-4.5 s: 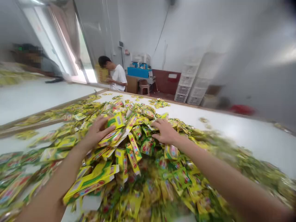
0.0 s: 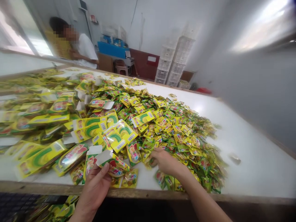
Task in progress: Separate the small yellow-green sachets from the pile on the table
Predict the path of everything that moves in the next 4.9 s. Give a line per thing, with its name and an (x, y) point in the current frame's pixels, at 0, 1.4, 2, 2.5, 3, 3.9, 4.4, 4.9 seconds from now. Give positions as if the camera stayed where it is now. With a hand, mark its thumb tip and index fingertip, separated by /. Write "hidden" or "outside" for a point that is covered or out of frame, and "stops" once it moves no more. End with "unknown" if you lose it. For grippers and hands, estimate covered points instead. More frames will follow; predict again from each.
yellow-green carton with white flap: (113, 164) (123, 172) (126, 174) (132, 175) (133, 177) (130, 178) stops
small green sachet: hidden (144, 175) (144, 172) (138, 163) (136, 162) hidden hidden hidden
left hand: (109, 162)/(104, 154) (124, 171)/(124, 163) (127, 172)/(130, 163) (134, 172)/(138, 163) (135, 173)/(139, 163) (134, 179)/(137, 165) (133, 178)/(137, 167) (135, 178)/(138, 169)
right hand: (156, 161)/(152, 162) (146, 173)/(143, 165) (147, 176)/(145, 172) (137, 165)/(137, 163) (143, 163)/(139, 161) (136, 168)/(135, 173) (130, 180)/(128, 171) (126, 184)/(130, 178)

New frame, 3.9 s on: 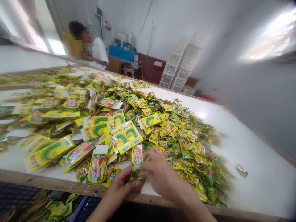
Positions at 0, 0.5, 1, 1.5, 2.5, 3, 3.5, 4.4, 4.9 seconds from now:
yellow-green carton with watermelon print: (98, 165) (98, 165) (98, 165) (98, 165) (98, 165) (98, 165) (115, 167) (144, 170) (144, 169)
small yellow sachet: hidden hidden hidden hidden (155, 171) (154, 170) (147, 162) (157, 156) (153, 159)
left hand: (141, 181)/(144, 167) (140, 181)/(143, 169) (141, 180)/(144, 171) (138, 172)/(140, 164) (133, 183)/(138, 175) unknown
right hand: (144, 170)/(143, 175) (137, 182)/(136, 172) (133, 186)/(137, 180) (146, 172)/(142, 169) (160, 164)/(157, 160) (168, 144)/(170, 147) (147, 161)/(147, 156) (158, 159)/(159, 153) (154, 160)/(150, 157)

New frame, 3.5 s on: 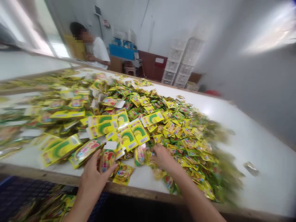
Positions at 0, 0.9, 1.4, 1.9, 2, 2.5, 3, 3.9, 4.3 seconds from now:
yellow-green carton with watermelon print: (121, 163) (149, 167) (148, 166) (147, 169) (146, 171) (146, 174) (145, 173) (141, 176) (143, 179)
small yellow sachet: (152, 159) (162, 153) (157, 156) (153, 163) hidden hidden hidden hidden hidden
right hand: (152, 158)/(151, 153) (163, 156)/(163, 150) (158, 157)/(155, 154) (150, 166)/(150, 166) (147, 171)/(147, 170) (151, 166)/(148, 163) (149, 165)/(150, 163) (155, 178)/(151, 177) (169, 179)/(166, 174)

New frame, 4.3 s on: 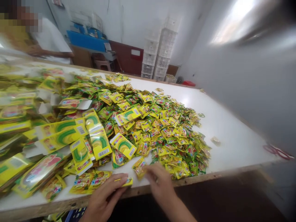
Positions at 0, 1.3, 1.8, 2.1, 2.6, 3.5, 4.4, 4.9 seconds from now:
yellow carton with green arc: (123, 146) (123, 146) (129, 156) (132, 168) (133, 162) (131, 175) (126, 176) hidden
small green-yellow sachet: hidden (136, 177) (143, 166) (152, 157) (139, 156) hidden hidden hidden
left hand: (122, 189)/(128, 178) (106, 181)/(112, 169) (129, 152)/(126, 158) (143, 171)/(137, 162) (138, 164)/(130, 148) (126, 169)/(131, 164) (125, 180)/(129, 173) unknown
right hand: (147, 175)/(144, 171) (142, 174)/(137, 171) (142, 168)/(140, 158) (151, 158)/(151, 155) (143, 162)/(141, 162) (136, 166)/(134, 165) (134, 177)/(129, 173) (160, 151)/(157, 151)

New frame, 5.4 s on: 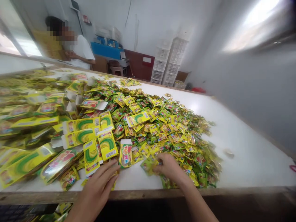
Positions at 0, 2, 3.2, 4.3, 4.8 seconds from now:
yellow-green carton with fruit print: (125, 154) hidden (115, 181) (136, 169) (132, 171)
small yellow-green sachet: (150, 165) (151, 161) (153, 159) (146, 157) (136, 163)
right hand: (157, 165)/(158, 162) (148, 164)/(151, 154) (152, 162)/(153, 156) (149, 160)/(147, 158) (138, 165)/(136, 167)

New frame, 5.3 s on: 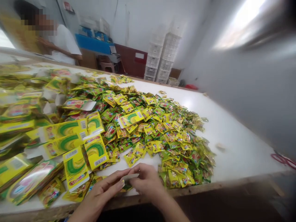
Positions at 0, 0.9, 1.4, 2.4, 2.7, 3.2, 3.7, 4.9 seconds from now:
yellow-green carton with fruit print: (128, 183) (121, 185) (117, 186) (120, 185) (119, 187) stops
left hand: (123, 179)/(128, 169) (121, 175)/(123, 170) (117, 188)/(123, 178) (118, 185)/(119, 169) (116, 185)/(118, 173) (116, 186)/(118, 171) (114, 185)/(118, 172) (118, 184)/(123, 173)
right hand: (128, 178)/(127, 175) (122, 174)/(125, 171) (126, 186)/(123, 182) (121, 179)/(119, 181) (121, 183)/(118, 184) (122, 179)/(121, 184) (119, 186)/(116, 186) (122, 184)/(120, 185)

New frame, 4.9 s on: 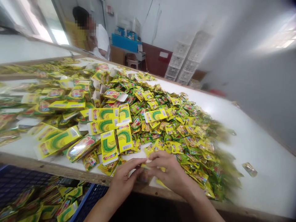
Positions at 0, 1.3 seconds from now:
yellow-green carton with fruit print: (144, 173) (151, 169)
left hand: (142, 169)/(147, 161) (147, 173)/(147, 161)
right hand: (148, 170)/(146, 170) (156, 173)/(159, 159)

